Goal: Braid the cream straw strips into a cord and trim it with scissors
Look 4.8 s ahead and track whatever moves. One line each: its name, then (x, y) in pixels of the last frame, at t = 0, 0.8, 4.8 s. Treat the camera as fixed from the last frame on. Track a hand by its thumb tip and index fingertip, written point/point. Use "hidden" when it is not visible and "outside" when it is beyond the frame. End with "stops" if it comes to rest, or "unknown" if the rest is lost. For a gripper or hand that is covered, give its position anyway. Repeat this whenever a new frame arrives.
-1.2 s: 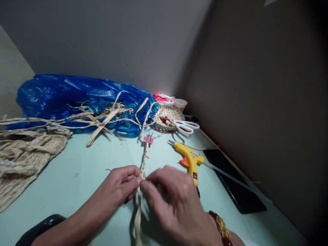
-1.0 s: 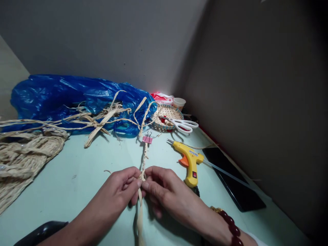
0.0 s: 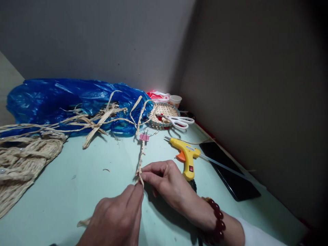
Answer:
braided cream straw cord: (141, 157) (141, 156) (143, 121)
left hand: (136, 204)/(147, 196) (145, 173)/(143, 180) unknown
right hand: (141, 175)/(138, 187) (144, 175)/(136, 186) (169, 37)/(168, 31)

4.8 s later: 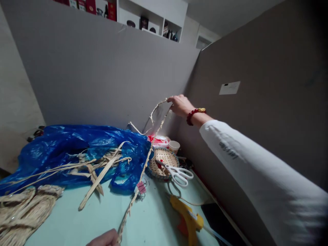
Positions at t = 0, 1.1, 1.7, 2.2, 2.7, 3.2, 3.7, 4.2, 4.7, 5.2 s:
braided cream straw cord: (143, 171) (139, 200) (134, 204) (134, 197) (132, 200) (130, 197) (134, 195) (137, 194) (138, 181) (137, 188)
pink binder clip: (141, 187) (141, 187) (140, 192) (142, 184) (144, 186) (141, 185) (133, 205) (136, 207) (140, 190) (138, 195)
right hand: (170, 107)/(169, 103) (148, 142)/(149, 147) (146, 188)/(143, 187) (148, 182)/(146, 184) (144, 186)/(144, 183) (143, 188)/(142, 185) (136, 209)/(138, 207) (138, 209)/(135, 209) (142, 187)/(141, 185) (143, 191)/(139, 194)

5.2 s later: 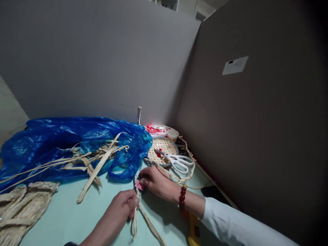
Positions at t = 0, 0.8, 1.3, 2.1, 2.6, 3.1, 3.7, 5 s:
braided cream straw cord: (136, 178) (138, 174) (138, 179) (137, 178) (138, 184) (138, 185) (139, 183) hidden
left hand: (140, 195)/(133, 207) (144, 197)/(134, 207) (143, 200)/(132, 211) (142, 203)/(134, 214) (141, 205)/(137, 213) (143, 207)/(135, 215) (144, 206)/(134, 214) unknown
right hand: (143, 180)/(139, 184) (142, 185)/(140, 184) (187, 167)/(186, 158) (170, 142)/(170, 142) (180, 162)/(178, 157) (141, 208)/(139, 213) outside (190, 183)/(186, 180)

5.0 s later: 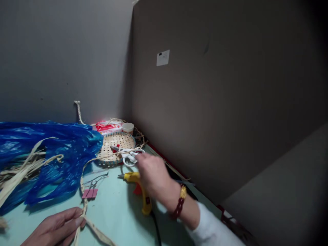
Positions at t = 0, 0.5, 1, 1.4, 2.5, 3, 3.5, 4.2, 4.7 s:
braided cream straw cord: hidden (82, 188) (79, 191) (77, 193) stops
long thin cream straw strip: hidden (150, 145) (128, 130) (77, 212) (89, 230) (104, 223) (68, 206) (64, 209) (96, 220)
tapered cream straw strip: hidden hidden (160, 160) (126, 215) (125, 233) (152, 222) (78, 209) (93, 214) (104, 218)
right hand: (139, 171)/(136, 169) (161, 153)/(162, 153) (151, 147)/(154, 156) (113, 190)/(120, 199) (118, 224)/(127, 234) (137, 196)/(144, 207) (88, 206)/(89, 213) (86, 222)/(89, 227) (124, 216)/(124, 228)

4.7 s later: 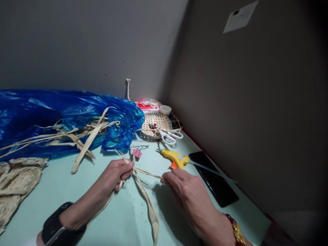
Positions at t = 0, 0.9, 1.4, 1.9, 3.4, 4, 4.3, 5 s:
braided cream straw cord: (131, 152) (131, 151) (131, 151) (131, 153) (135, 152) (137, 154) (135, 150) (133, 159)
long thin cream straw strip: (148, 174) (153, 182) (161, 167) (181, 100) hidden (73, 119) hidden hidden
tapered cream straw strip: (151, 175) (160, 190) (169, 167) (189, 103) hidden hidden hidden hidden
wide cream straw strip: (89, 141) (89, 141) (89, 141) (89, 141) (89, 141) (83, 150) (69, 110) (119, 137)
left hand: (136, 159)/(125, 173) (135, 161)/(125, 171) (137, 160)/(126, 171) (138, 161)/(130, 173) (136, 169)/(130, 173) (136, 168)/(132, 174) (135, 168)/(131, 174) (136, 164)/(136, 175)
right hand: (167, 179)/(166, 189) (196, 211)/(179, 196) (203, 172)/(193, 169) (209, 111)/(204, 114) unknown

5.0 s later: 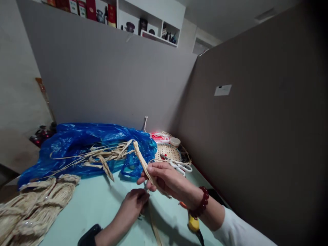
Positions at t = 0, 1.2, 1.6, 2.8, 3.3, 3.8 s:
blue plastic bag: (92, 149) (106, 145) (107, 141) (111, 146) (107, 146) (107, 145)
left hand: (149, 193)/(149, 205) (110, 140)/(114, 130) (110, 120)/(109, 116) (104, 135)/(105, 130) (108, 134)/(106, 130) (105, 133)/(104, 129)
right hand: (147, 167)/(147, 177) (115, 159)/(116, 156) (112, 158)/(113, 153) (107, 152)/(108, 147) (112, 148)/(113, 144) (113, 148)/(114, 143)

